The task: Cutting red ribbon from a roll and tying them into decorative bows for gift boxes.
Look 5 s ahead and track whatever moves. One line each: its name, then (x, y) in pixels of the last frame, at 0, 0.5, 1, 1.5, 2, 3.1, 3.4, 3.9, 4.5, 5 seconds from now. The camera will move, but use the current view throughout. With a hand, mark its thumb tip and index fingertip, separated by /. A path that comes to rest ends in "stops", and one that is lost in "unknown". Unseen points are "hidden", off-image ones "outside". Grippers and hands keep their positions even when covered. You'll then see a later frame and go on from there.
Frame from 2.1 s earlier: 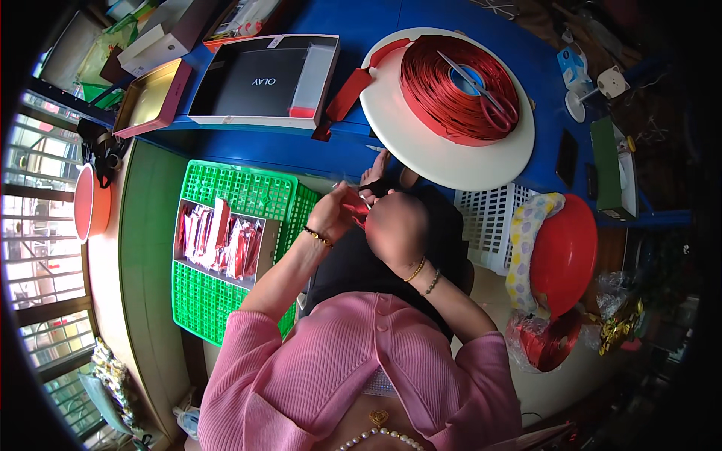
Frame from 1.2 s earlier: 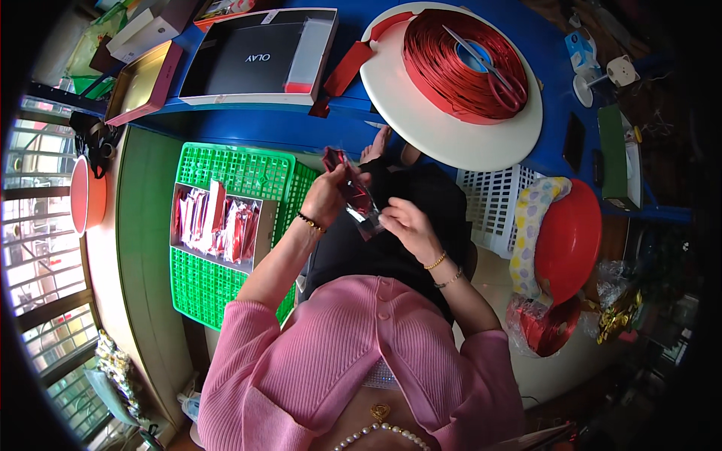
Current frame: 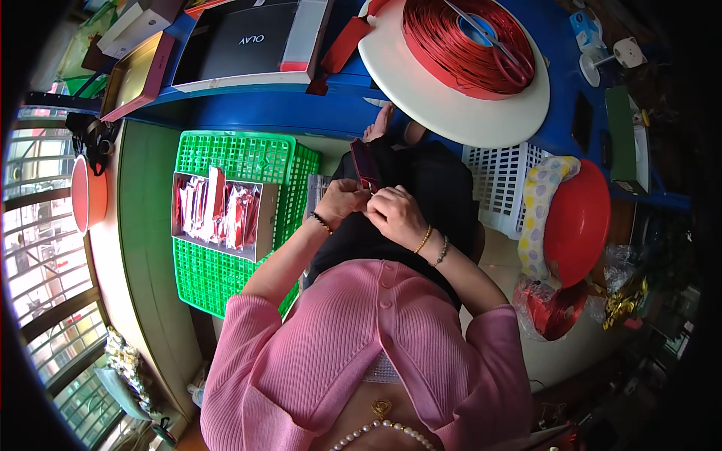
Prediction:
red ribbon bow in clear sleeve: (365, 167) (361, 172) (360, 169) (364, 165) (361, 168) (360, 169) (361, 167) (194, 187) (203, 204) hidden
left hand: (368, 191)/(367, 196) (355, 195)/(353, 203) (353, 194)/(350, 202) (358, 195)/(357, 204) (345, 222)/(361, 208) (355, 203)/(347, 206) (358, 195)/(343, 199) (208, 208)/(204, 211) (226, 210)/(200, 209) (230, 213)/(213, 199)
right hand: (367, 213)/(376, 211) (557, 203)/(558, 206) (568, 212)/(562, 213) (377, 207)/(367, 194) (378, 209)/(371, 204) (366, 194)/(381, 207) (366, 194)/(382, 204) (391, 188)/(392, 192) (395, 193)/(396, 195) (397, 199)/(398, 198)

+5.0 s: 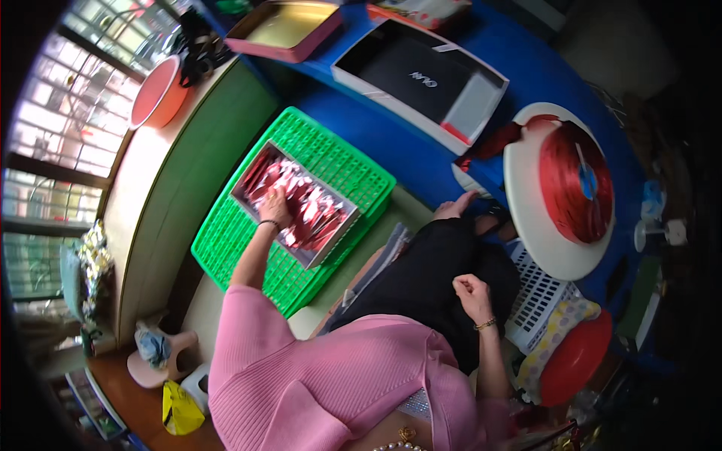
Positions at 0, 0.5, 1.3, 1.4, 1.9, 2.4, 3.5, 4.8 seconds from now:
red-handled scissors: (591, 189) (590, 197) (584, 191) (590, 200) (559, 181) (567, 182) (582, 175) (571, 204)
large roll of red ribbon: (576, 183) (576, 183) (568, 181) (569, 183) (548, 182) (572, 184) stops
round white turntable: (561, 192) (561, 192) (553, 190) (553, 191) (530, 191) (554, 193) stops
length of red ribbon: hidden (495, 143) (488, 165) (462, 181) (384, 225) (494, 172) (462, 202) (456, 197)
left hand: (290, 212)/(282, 190) (463, 158)/(468, 136) (467, 179)/(458, 178) (417, 213)/(412, 213) (288, 302)/(277, 293) (497, 178)/(495, 142) (464, 199)/(468, 202) (459, 194)/(463, 200)
right hand: (456, 282)/(456, 281) (584, 227)/(591, 220) (584, 226)/(585, 223) (580, 233)/(582, 232) (553, 207)/(569, 197) (561, 205)/(573, 195) (581, 199)/(590, 189) (549, 234)/(553, 237)

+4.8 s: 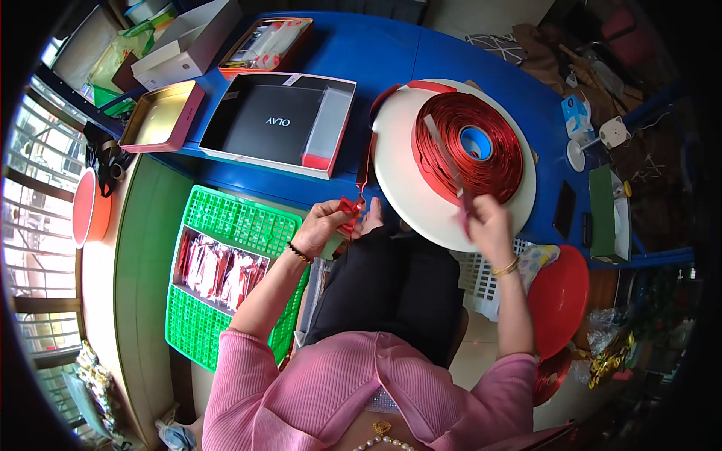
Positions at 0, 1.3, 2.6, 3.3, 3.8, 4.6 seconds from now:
red-handled scissors: (456, 178) (503, 152) stops
length of red ribbon: (349, 215) (357, 240) (319, 184) (283, 159) (345, 189) (310, 176)
left hand: (351, 211)/(357, 214) (341, 201)/(345, 171) (292, 153)/(328, 176) (263, 109)/(297, 135) (365, 218)/(368, 210) (284, 129)/(303, 147)
right hand: (460, 211)/(467, 211) (363, 237)/(372, 231) (350, 223)/(348, 217) (333, 259)/(334, 234) (355, 198)/(354, 183) (374, 250)/(368, 242)

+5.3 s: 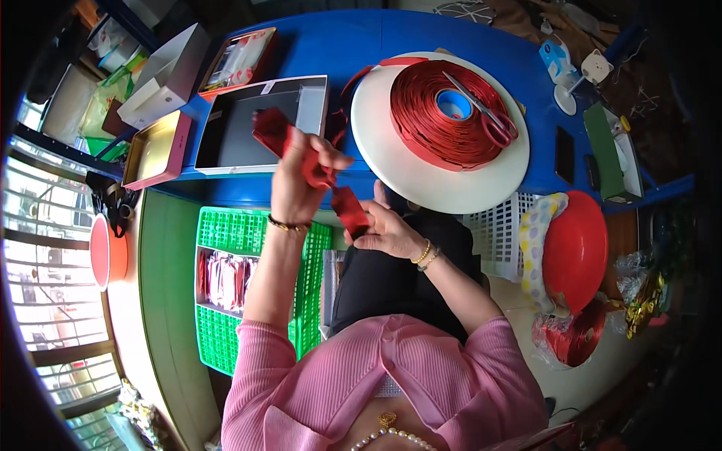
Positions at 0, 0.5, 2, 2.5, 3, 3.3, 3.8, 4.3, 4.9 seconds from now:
length of red ribbon: (309, 167) (322, 174) (385, 206) (389, 240) (400, 263) (393, 276) (385, 279) (380, 281) (378, 274)
left hand: (292, 130)/(322, 149) (310, 174)/(346, 177) (398, 228)/(408, 213) (401, 249)/(409, 252) (408, 270)/(415, 269) (398, 270)/(405, 258) (392, 285)/(399, 282) (387, 276)/(394, 274) (384, 266)/(388, 256)
right hand: (357, 243)/(346, 207) (380, 194)/(365, 174) (424, 213)/(406, 200) (404, 240)/(404, 211) (400, 242)/(395, 231) (390, 257)/(389, 237) (388, 275)/(383, 264) (398, 270)/(395, 255) (390, 272)/(387, 268)

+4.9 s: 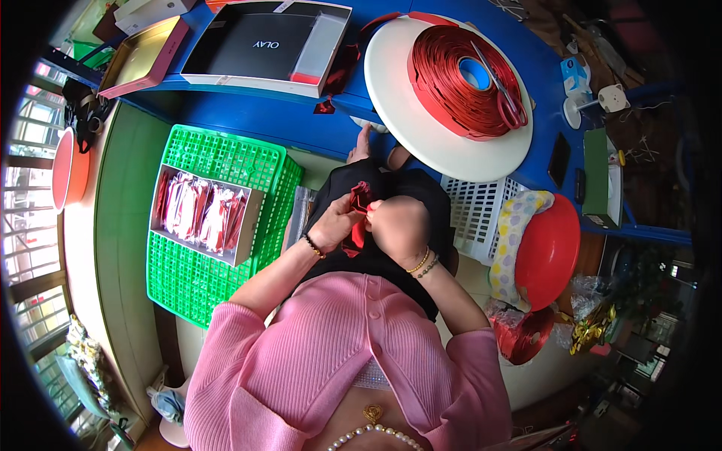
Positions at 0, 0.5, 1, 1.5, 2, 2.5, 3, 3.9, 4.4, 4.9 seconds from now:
length of red ribbon: (358, 219) (356, 227) (368, 193) (351, 234) (357, 232) (353, 245) (352, 244) (344, 192) (358, 192) (351, 183)
left hand: (365, 212)/(371, 203) (368, 222)/(376, 219) (356, 202)/(356, 187) (362, 230)/(377, 210) (367, 216)/(373, 217) (366, 227)/(373, 232) (366, 229)/(371, 238) (341, 171)/(350, 170) (348, 160)/(362, 158) (334, 157)/(344, 155)
right hand: (373, 218)/(372, 213) (375, 200)/(380, 196) (360, 180)/(374, 177) (367, 210)/(367, 202) (369, 208)/(366, 203) (369, 217)/(363, 198) (368, 222)/(358, 210) (354, 211)/(355, 212) (360, 204)/(359, 213) (346, 204)/(359, 195)

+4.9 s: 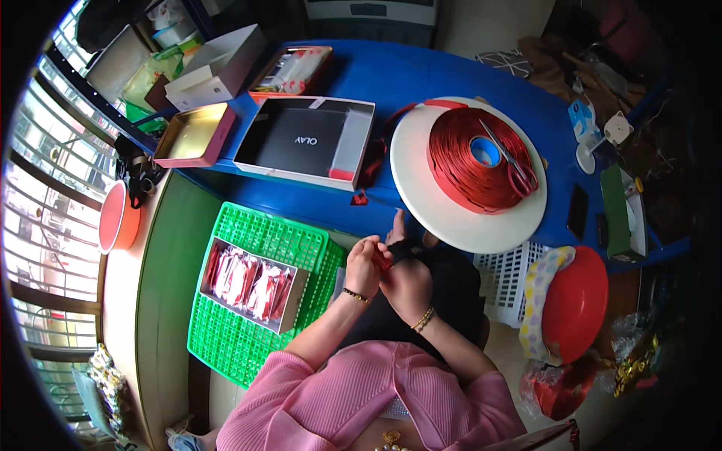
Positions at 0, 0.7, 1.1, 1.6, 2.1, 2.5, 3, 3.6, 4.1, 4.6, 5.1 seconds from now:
length of red ribbon: (384, 262) (403, 241) (405, 245) (426, 243) (409, 249) (404, 250) (406, 250) (387, 264) (385, 264) (377, 249) (383, 253)
clear plastic sleeve: hidden hidden hidden (346, 161) (380, 213) (376, 206) (386, 222) (371, 232) (383, 259) (377, 248) (386, 266)
left hand: (368, 239)/(377, 238) (335, 154)/(327, 156) (330, 150)/(329, 150) (331, 176)/(336, 179) (369, 213)/(368, 218) (376, 221)/(377, 226) (402, 252)/(399, 251) (377, 230)/(388, 231) (375, 231)/(389, 244) (388, 254)/(404, 259) (388, 248)/(403, 253)
right hand: (380, 280)/(391, 272) (406, 259)/(411, 258) (408, 262)/(414, 263) (428, 264)/(434, 263) (419, 269)/(426, 267) (414, 272)/(420, 270) (412, 268)/(418, 271) (403, 287)/(401, 270) (401, 285)/(398, 273) (397, 277)/(394, 266) (410, 283)/(410, 280)

